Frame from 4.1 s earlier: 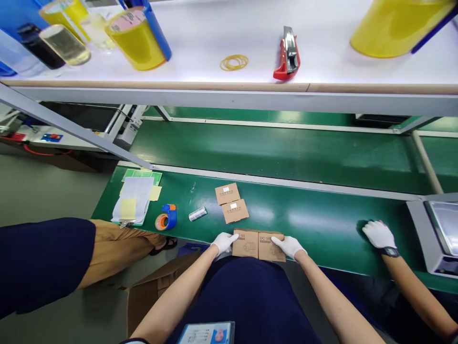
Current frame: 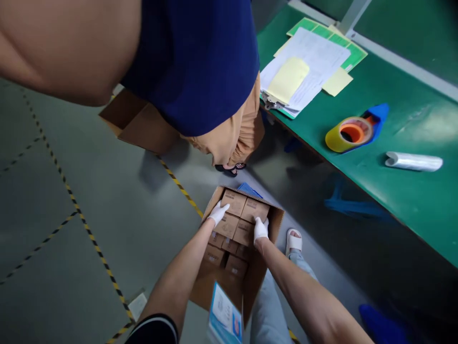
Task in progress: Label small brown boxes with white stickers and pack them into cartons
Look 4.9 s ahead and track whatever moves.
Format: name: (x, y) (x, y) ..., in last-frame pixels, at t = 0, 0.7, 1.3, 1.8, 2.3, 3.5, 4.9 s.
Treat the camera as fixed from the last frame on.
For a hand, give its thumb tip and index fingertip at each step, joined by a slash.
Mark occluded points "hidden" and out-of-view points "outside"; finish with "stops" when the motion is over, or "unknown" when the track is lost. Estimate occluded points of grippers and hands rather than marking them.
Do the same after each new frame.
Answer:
shiny sticker sheet: (414, 162) (414, 162) outside outside outside outside outside
left hand: (229, 205)/(226, 201) (240, 230)/(239, 225) unknown
right hand: (256, 218)/(263, 215) (264, 280)/(260, 262) outside unknown

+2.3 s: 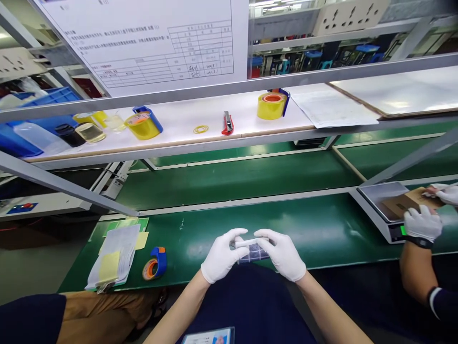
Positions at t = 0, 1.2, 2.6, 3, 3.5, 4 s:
shiny sticker sheet: (251, 249) (245, 262) (256, 262) (244, 247) (240, 240) (240, 240)
left hand: (246, 250)/(245, 232) (231, 247)/(233, 250) (260, 239)/(263, 236) (245, 230)/(247, 232) (241, 225)/(242, 228) (240, 226)/(242, 228)
right hand: (260, 240)/(254, 237) (247, 247)/(247, 241) (261, 234)/(259, 216) (271, 212)/(271, 201) (267, 213)/(264, 201) (268, 213)/(263, 200)

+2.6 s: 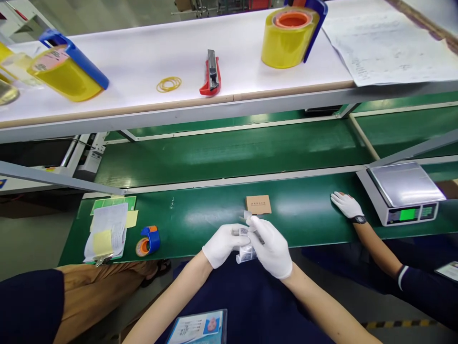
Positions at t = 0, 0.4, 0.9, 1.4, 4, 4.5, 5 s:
shiny sticker sheet: (246, 248) (236, 229) (231, 222) (231, 222) hidden (248, 227) (240, 222)
left hand: (252, 241)/(255, 235) (236, 223)/(238, 223) (232, 216)/(234, 217) (230, 216)/(233, 217) unknown
right hand: (254, 234)/(253, 218) (267, 197)/(268, 184) (262, 196)/(260, 183) (263, 196)/(259, 182) (307, 207)/(306, 201) (265, 219)/(264, 203) (251, 231)/(264, 205)

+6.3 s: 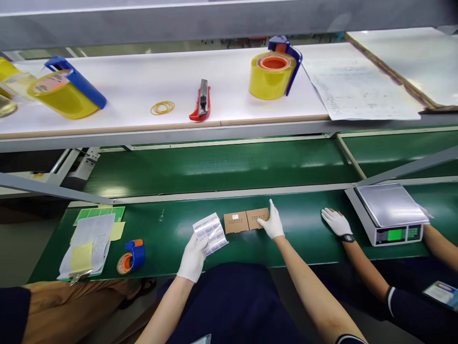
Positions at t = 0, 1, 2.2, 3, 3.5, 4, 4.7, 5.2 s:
shiny sticker sheet: (210, 234) (213, 222) (231, 238) (228, 270) (224, 267) (226, 266) (228, 259) (226, 255)
left hand: (209, 236)/(207, 224) (212, 222)/(209, 215) (226, 243)/(220, 220) (223, 253)/(229, 251) (219, 244)/(226, 243) (220, 252)/(231, 247) (227, 256)/(229, 246) (223, 253)/(228, 247)
right hand: (260, 218)/(272, 200) (261, 210)/(258, 201) (240, 236)/(242, 214) (241, 252)/(242, 231) (245, 251)/(236, 236) (247, 252)/(243, 239) (248, 250)/(244, 239) (246, 246)/(240, 226)

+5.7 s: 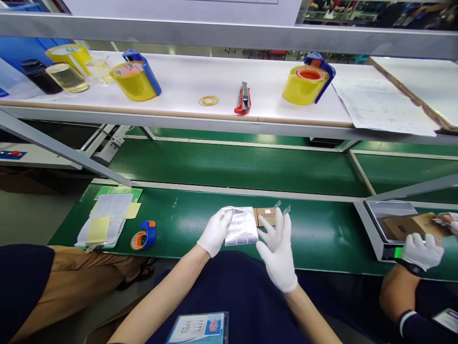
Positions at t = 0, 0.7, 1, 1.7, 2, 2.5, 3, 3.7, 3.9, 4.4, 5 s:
shiny sticker sheet: (240, 226) (235, 219) (235, 220) (239, 227) (241, 231) (241, 231) (241, 231) (241, 232) (234, 229) (189, 219) (186, 223)
small brown box: (411, 227) (411, 227) (411, 227) (411, 227) (411, 227) (411, 227) (411, 227) (411, 227) (411, 227) (289, 235) (273, 243)
left hand: (233, 210)/(239, 211) (224, 204)/(229, 204) (225, 205)/(231, 205) (230, 211)/(238, 210) (233, 214)/(240, 213) (233, 218)/(241, 219) (234, 221)/(241, 220) (234, 220)/(242, 220) (226, 216)/(231, 215) (190, 216)/(176, 213) (194, 241)/(193, 242)
right hand: (262, 238)/(287, 211) (262, 248)/(281, 225) (262, 248)/(282, 225) (260, 241)/(279, 215) (262, 237)/(280, 212) (270, 240)/(288, 217) (272, 240)/(289, 218) (273, 238)/(290, 216) (271, 237)/(287, 216) (295, 231)/(312, 223) (278, 243)/(294, 233)

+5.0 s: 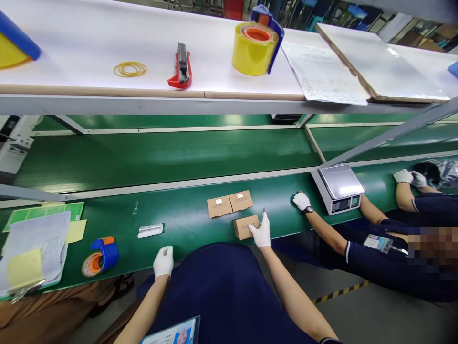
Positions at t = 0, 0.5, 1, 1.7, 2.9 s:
left hand: (166, 248)/(166, 249) (179, 248)/(179, 249) (184, 251)/(184, 252) stops
right hand: (252, 225)/(265, 212) (262, 221)/(260, 207) (253, 220)/(249, 203) stops

